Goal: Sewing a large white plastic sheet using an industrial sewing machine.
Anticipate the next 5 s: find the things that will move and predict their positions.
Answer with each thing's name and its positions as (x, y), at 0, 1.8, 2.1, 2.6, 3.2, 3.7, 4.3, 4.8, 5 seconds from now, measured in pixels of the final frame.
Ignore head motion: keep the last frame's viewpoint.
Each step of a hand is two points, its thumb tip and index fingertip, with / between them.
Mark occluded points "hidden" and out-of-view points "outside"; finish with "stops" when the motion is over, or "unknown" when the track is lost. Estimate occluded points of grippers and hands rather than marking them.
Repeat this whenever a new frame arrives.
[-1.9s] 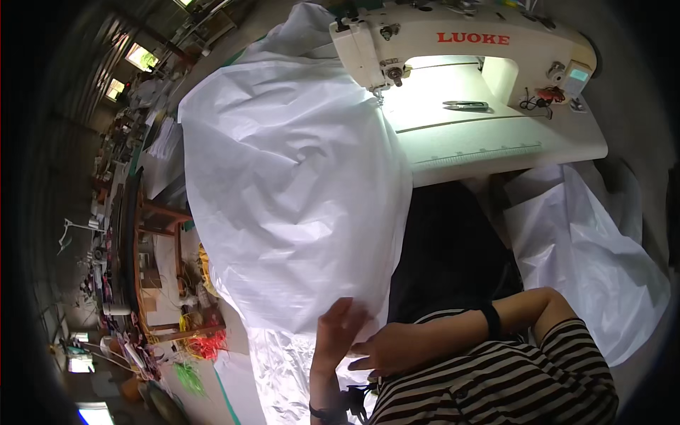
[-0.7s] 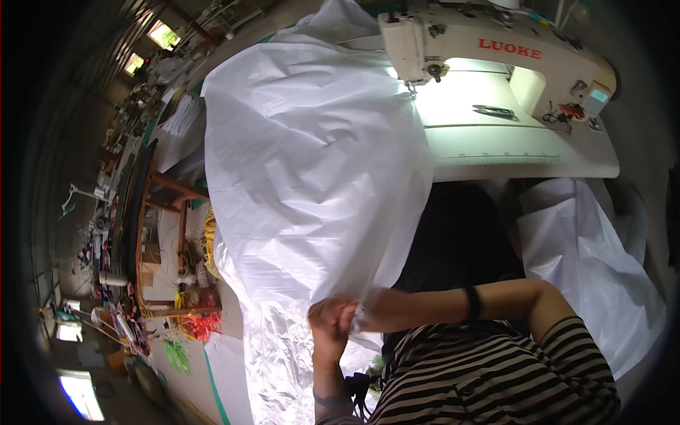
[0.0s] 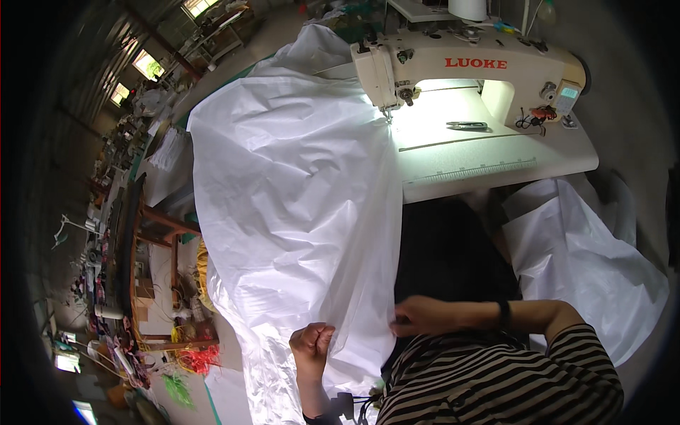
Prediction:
large white plastic sheet: (297, 218) (310, 190) (301, 190) (313, 194) (312, 197) (315, 193) (313, 181) (306, 176) (307, 175)
left hand: (333, 325)/(325, 327) (413, 295)/(408, 298) (411, 245)/(408, 248) (404, 285)/(411, 277) (371, 284)/(367, 284) (343, 294)/(338, 289) (286, 231)/(278, 226) (293, 167)/(294, 153) (292, 164)/(293, 152)
right hand: (394, 331)/(395, 325) (409, 190)/(404, 167) (401, 165)/(401, 157) (431, 211)/(430, 190) (448, 255)/(448, 232) (432, 220)/(432, 197) (408, 195)/(403, 171) (402, 161)/(398, 148) (401, 164)/(399, 155)

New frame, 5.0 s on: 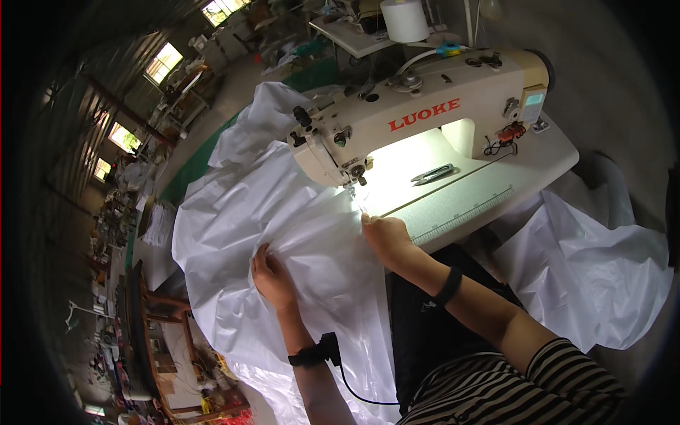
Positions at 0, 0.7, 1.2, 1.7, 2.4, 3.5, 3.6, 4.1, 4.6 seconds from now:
large white plastic sheet: (285, 266) (281, 271) (275, 291) (263, 278) (265, 266) (284, 280) (282, 279) (274, 285) (292, 282)
left hand: (268, 258)/(266, 246) (330, 286)/(304, 267) (361, 345)/(353, 338) (347, 335)/(336, 314) (345, 354)/(343, 339) (291, 345)/(282, 332) (359, 327)/(350, 302) (258, 301)/(237, 281) (180, 266)/(178, 247)
right hand: (374, 229)/(370, 219) (368, 226)/(364, 211) (396, 292)/(393, 290) (279, 235)/(278, 227) (357, 312)/(352, 306) (419, 320)/(412, 323) (423, 319)/(416, 328) (419, 309)/(416, 312) (420, 306)/(420, 303)

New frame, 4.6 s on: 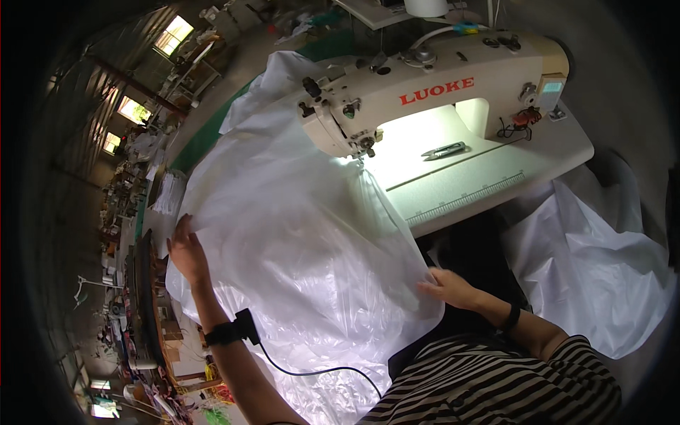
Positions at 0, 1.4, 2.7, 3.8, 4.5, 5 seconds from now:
large white plastic sheet: (297, 250) (275, 248) (315, 268) stops
left hand: (188, 234)/(187, 216) (355, 399)/(368, 391) (264, 312)/(252, 295) (400, 268)/(400, 249) (381, 207)/(376, 186) (385, 216)/(378, 197)
right hand: (422, 282)/(422, 279) (397, 294)/(378, 290) (418, 308)/(418, 302) (412, 283)/(411, 281) (444, 304)/(443, 312) (421, 342)/(403, 321)

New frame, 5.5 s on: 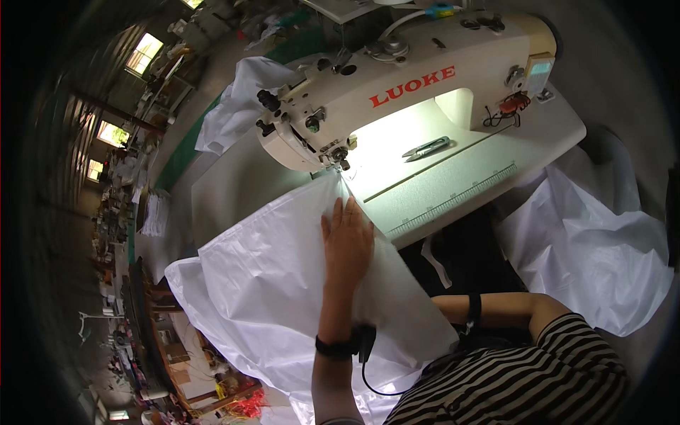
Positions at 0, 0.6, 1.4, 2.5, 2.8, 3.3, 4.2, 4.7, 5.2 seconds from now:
large white plastic sheet: (303, 292) (299, 294) (295, 294) (287, 296) (289, 293) (290, 291) (288, 290) (291, 289) (286, 292)
narrow white fabric strip: (436, 263) (436, 263) hidden (414, 273) (414, 268) (390, 242) (389, 247) (363, 206) hidden
left hand: (368, 226)/(355, 204) (374, 228)/(360, 204) (364, 217)/(360, 198) (351, 207)/(354, 189) (348, 199)/(347, 181) (349, 206)/(353, 188) (351, 211)/(353, 193) (349, 207)/(350, 193) (343, 198)/(345, 186)
right hand: (393, 310)/(381, 312) (411, 306)/(411, 306) (404, 262)/(401, 251) (374, 211)/(371, 204) (371, 209)/(367, 200) (368, 184)/(359, 176) (360, 185)/(353, 176) (380, 227)/(368, 207) (368, 222)/(359, 202)

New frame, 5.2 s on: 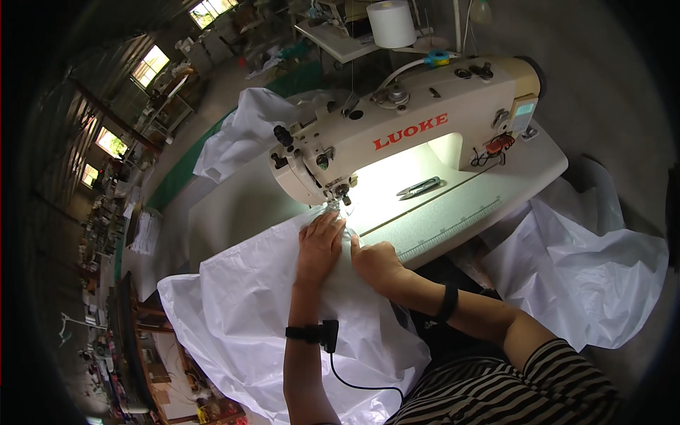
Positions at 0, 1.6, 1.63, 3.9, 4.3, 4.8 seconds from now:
large white plastic sheet: (282, 319) (289, 307) (289, 309) (294, 339) (287, 338) (297, 353)
left hand: (339, 232)/(342, 221) (343, 357)/(342, 340) (337, 368)/(335, 351) (380, 417)/(383, 409) (330, 418)/(334, 412) (389, 421)/(392, 417)
right hand: (362, 255)/(354, 236) (413, 332)/(411, 326) (417, 346)/(414, 341) outside (402, 343)/(405, 327) (427, 415)/(424, 409)

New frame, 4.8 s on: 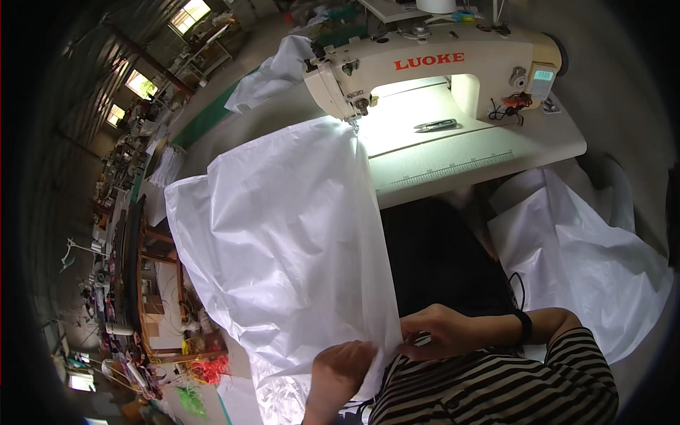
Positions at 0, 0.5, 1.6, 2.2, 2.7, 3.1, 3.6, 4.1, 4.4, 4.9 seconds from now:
large white plastic sheet: (287, 250) (289, 256) (292, 233) (290, 228) (292, 223) (294, 210) (297, 209) (293, 214) (291, 219) (283, 230)
left hand: (363, 353)/(366, 348) (382, 354)/(385, 347) (412, 349)/(410, 344) (362, 158)/(367, 152) (316, 194)/(305, 173) (307, 150)/(298, 134) (315, 248)/(313, 219) (335, 271)/(316, 244) (312, 295)/(311, 287) (275, 327)/(275, 324)
right hand: (404, 354)/(403, 345) (408, 362)/(411, 353) (392, 241)/(399, 217) (402, 249)/(396, 217) (390, 239)/(380, 209) (369, 186)/(362, 165) (402, 253)/(400, 239) (418, 235)/(417, 233) (419, 270)/(419, 263) (366, 314)/(367, 307)

